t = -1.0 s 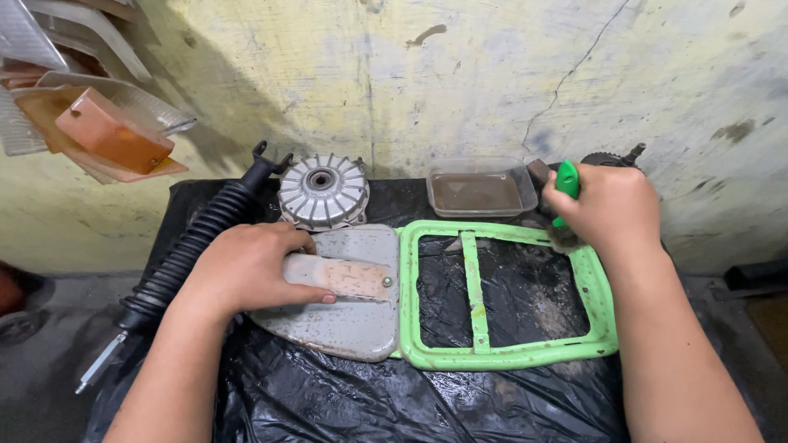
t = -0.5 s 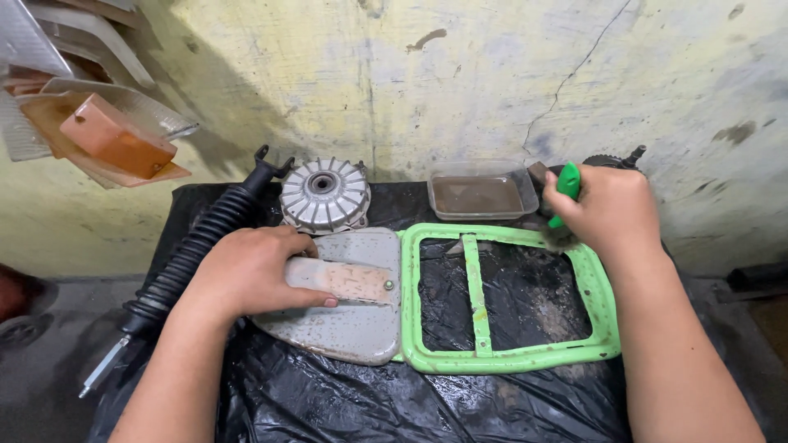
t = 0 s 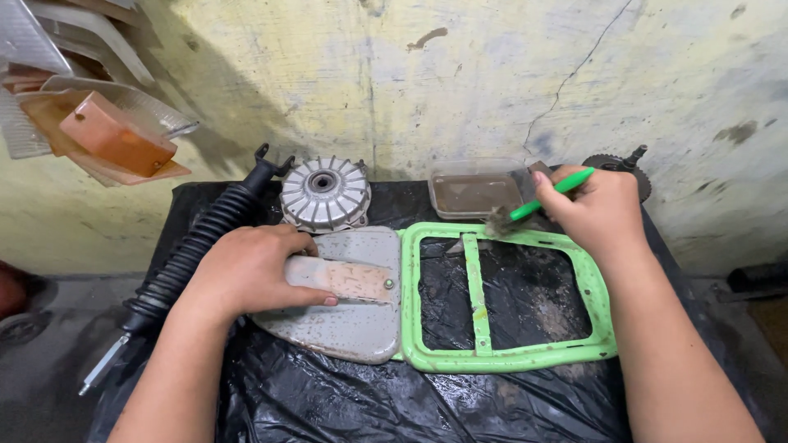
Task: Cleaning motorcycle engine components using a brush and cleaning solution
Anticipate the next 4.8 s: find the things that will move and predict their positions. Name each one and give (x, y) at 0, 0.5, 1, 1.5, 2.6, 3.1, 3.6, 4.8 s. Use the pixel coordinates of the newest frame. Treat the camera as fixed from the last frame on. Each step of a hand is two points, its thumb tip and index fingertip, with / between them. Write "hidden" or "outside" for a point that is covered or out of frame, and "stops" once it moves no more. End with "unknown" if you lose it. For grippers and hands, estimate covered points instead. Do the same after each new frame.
green-handled paint brush: (537, 204) (515, 215) (507, 219) (483, 229) (488, 227) (474, 233) (461, 254) (476, 238)
right hand: (540, 178)/(558, 209) (514, 188)/(528, 209) (500, 197)/(523, 221) (475, 215)/(486, 221) (485, 210)/(498, 222) (467, 219)/(473, 225) (455, 244)/(457, 255) (485, 208)/(476, 227)

